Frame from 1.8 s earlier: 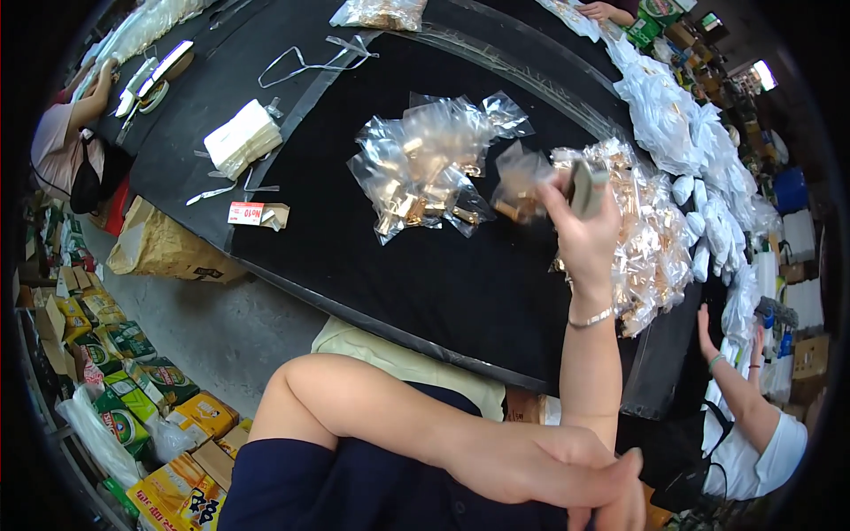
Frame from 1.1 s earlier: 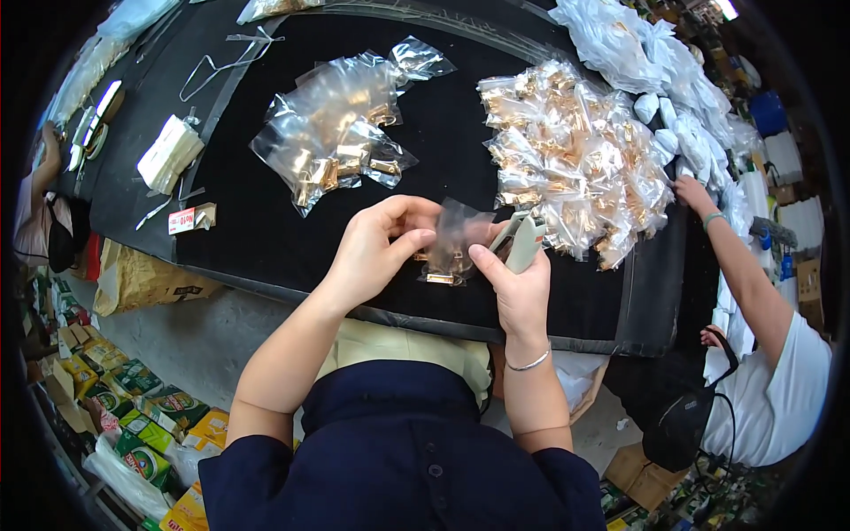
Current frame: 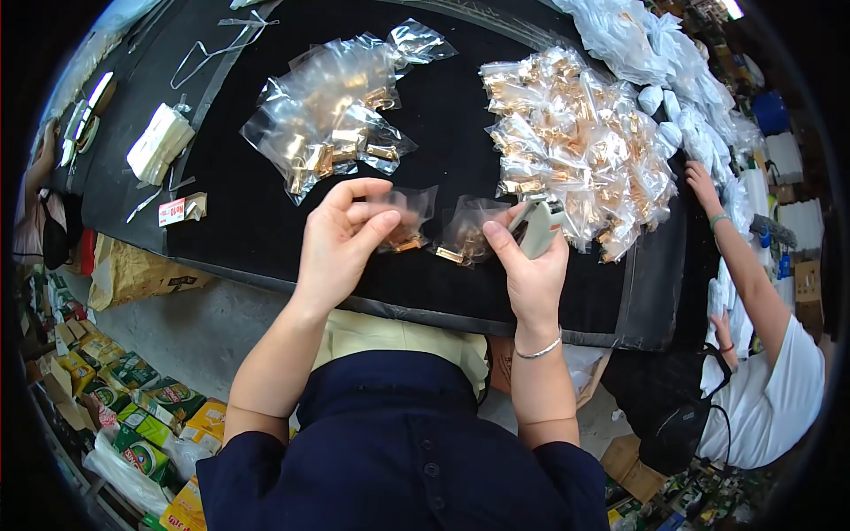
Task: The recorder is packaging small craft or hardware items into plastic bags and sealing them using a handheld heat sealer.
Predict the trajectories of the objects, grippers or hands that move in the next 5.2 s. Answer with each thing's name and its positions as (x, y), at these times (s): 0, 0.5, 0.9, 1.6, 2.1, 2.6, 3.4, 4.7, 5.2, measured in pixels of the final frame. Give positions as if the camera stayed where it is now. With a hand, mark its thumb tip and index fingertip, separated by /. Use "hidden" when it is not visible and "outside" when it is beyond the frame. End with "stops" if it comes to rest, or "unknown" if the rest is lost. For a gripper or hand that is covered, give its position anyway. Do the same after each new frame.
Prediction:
grey handheld stapler: (535, 226) (542, 243) (539, 249) (530, 263) (437, 126) (455, 157) (484, 203) (492, 196) (482, 232)
small clear bag of gold parts: (404, 222) (469, 252) (467, 250) (485, 270) hidden hidden hidden hidden hidden
small clear bag of gold parts: (469, 232) (487, 238) (472, 254) (487, 269) hidden hidden hidden hidden hidden
small clear bag of gold parts: hidden hidden hidden hidden (294, 145) (305, 188) (319, 209) (384, 305) (411, 239)
small clear bag of gold parts: hidden hidden hidden hidden hidden (375, 171) (401, 226) (407, 212) (430, 225)
left hand: (397, 211)/(400, 206) (473, 250)/(476, 246) (464, 234)/(464, 233) (485, 276)/(483, 264) (300, 162)/(262, 145) (291, 182)/(291, 177) (296, 212)/(285, 193) (387, 277)/(380, 276) (410, 224)/(408, 218)
right hand: (486, 225)/(506, 218) (498, 234)/(515, 229) (494, 243)/(513, 234) (486, 252)/(510, 241) (401, 145)/(421, 120) (398, 166)/(407, 149) (429, 208)/(439, 192) (440, 196)/(449, 186) (436, 235)/(454, 222)

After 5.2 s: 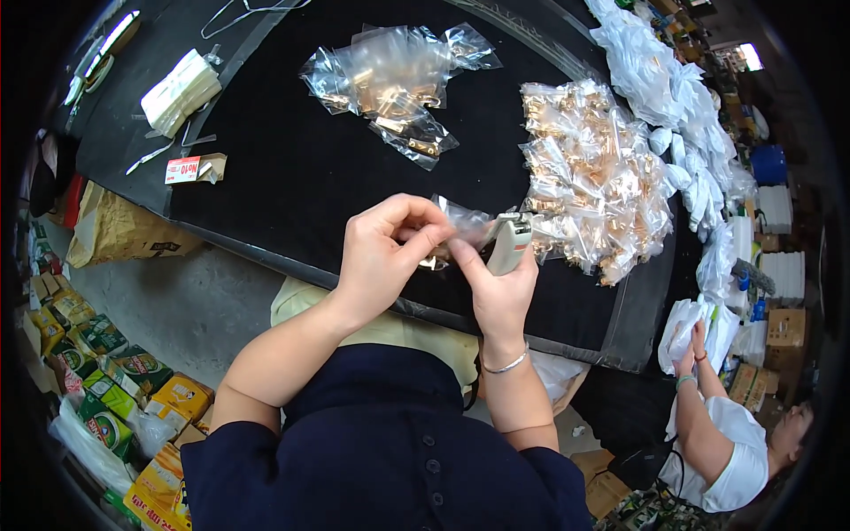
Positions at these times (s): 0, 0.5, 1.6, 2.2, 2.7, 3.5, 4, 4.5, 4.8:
grey handheld stapler: (509, 243) (531, 244) (459, 106) (494, 163) (497, 168) (505, 163) (503, 170) (452, 90) (482, 93)
small clear bag of gold parts: (441, 239) (458, 244) hidden hidden hidden hidden hidden hidden hidden
small clear bag of gold parts: hidden hidden (374, 87) (356, 191) (358, 196) (368, 198) (400, 242) (385, 194) (392, 208)
small clear bag of gold parts: hidden hidden (412, 135) (421, 194) (431, 196) (421, 179) (413, 177) (407, 111) hidden
left hand: (443, 225)/(441, 219) (442, 239)/(438, 228) (370, 78)/(359, 61) (340, 163)/(344, 158) (345, 185)/(349, 173) (356, 196)/(365, 179) (384, 199)/(385, 196) (375, 188)/(376, 184) (382, 199)/(386, 194)
right hand: (464, 239)/(483, 229) (488, 228)/(504, 222) (418, 123)/(435, 104) (446, 183)/(458, 163) (449, 181)/(466, 159) (449, 169)/(461, 147) (444, 172)/(457, 153) (412, 100)/(428, 91) (440, 102)/(456, 90)

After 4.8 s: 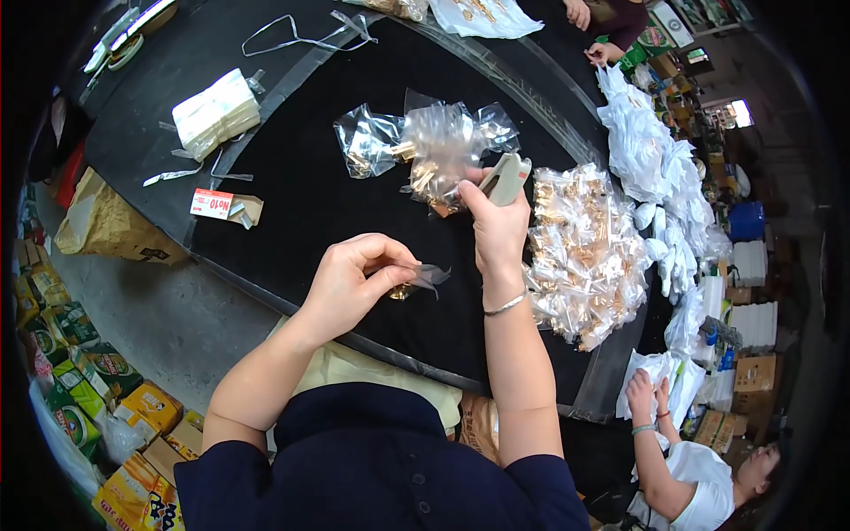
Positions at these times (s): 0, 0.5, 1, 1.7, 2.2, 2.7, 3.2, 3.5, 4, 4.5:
grey handheld stapler: (505, 179) (506, 168) (502, 162) (535, 259) (520, 319) (520, 323) (524, 347) (573, 333) (521, 274) (533, 165)
small clear bag of gold parts: (417, 280) (416, 275) (412, 272) (416, 275) (457, 316) (459, 321) (474, 345) hidden hidden hidden
small clear bag of gold parts: (449, 190) (448, 191) (449, 189) (484, 257) (467, 314) (465, 322) (477, 345) hidden hidden hidden
left hand: (408, 271)/(412, 266) (404, 263)/(407, 260) (402, 261)/(404, 255) (411, 264)/(416, 257) (463, 315)/(465, 312) (455, 309)/(451, 305) (465, 341)/(464, 333) (457, 306)/(463, 285) (236, 237)/(240, 207) (384, 164)/(364, 113)
right hand: (466, 182)/(482, 171) (467, 168)/(484, 159) (463, 164)/(478, 157) (507, 245)/(521, 240) (486, 311)/(490, 306) (484, 314)/(498, 306) (498, 323)/(513, 319) (545, 302)/(553, 295) (504, 262)/(504, 249) (493, 174)/(507, 149)

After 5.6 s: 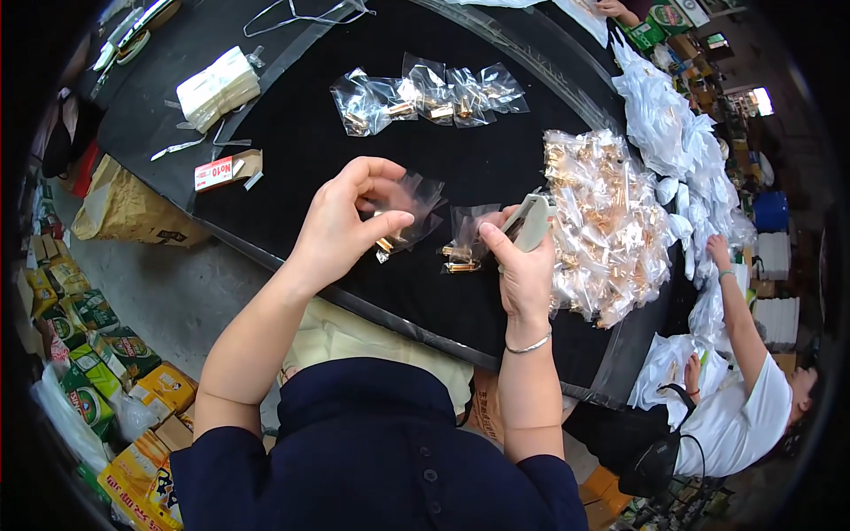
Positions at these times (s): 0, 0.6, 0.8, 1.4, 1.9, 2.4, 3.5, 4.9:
grey handheld stapler: (529, 220) (538, 226) (550, 231) (522, 261) (539, 257) (545, 267) (503, 128) (480, 105)
small clear bag of gold parts: (405, 216) (421, 233) (441, 249) (469, 246) (472, 265) (492, 292) hidden hidden
small clear bag of gold parts: (469, 239) (476, 233) (492, 226) (480, 241) (480, 264) (496, 293) hidden hidden
small clear bag of gold parts: (356, 109) (356, 109) (356, 109) (356, 109) (356, 109) (356, 109) (396, 120) (437, 208)
small clear bag of gold parts: (465, 101) (465, 101) (465, 101) (465, 101) (465, 101) (465, 101) (444, 140) (463, 153)
left hand: (407, 213)/(402, 182) (416, 214)/(423, 212) (423, 229)/(430, 228) (467, 230)/(464, 230) (463, 257)/(456, 246) (482, 286)/(479, 276) (392, 106)/(391, 105) (434, 190)/(438, 194)
right hand: (485, 226)/(504, 211) (497, 221)/(512, 215) (510, 217)/(524, 217) (485, 254)/(502, 242) (502, 247)/(517, 238) (509, 248)/(520, 258) (469, 136)/(480, 128) (469, 123)/(480, 104)

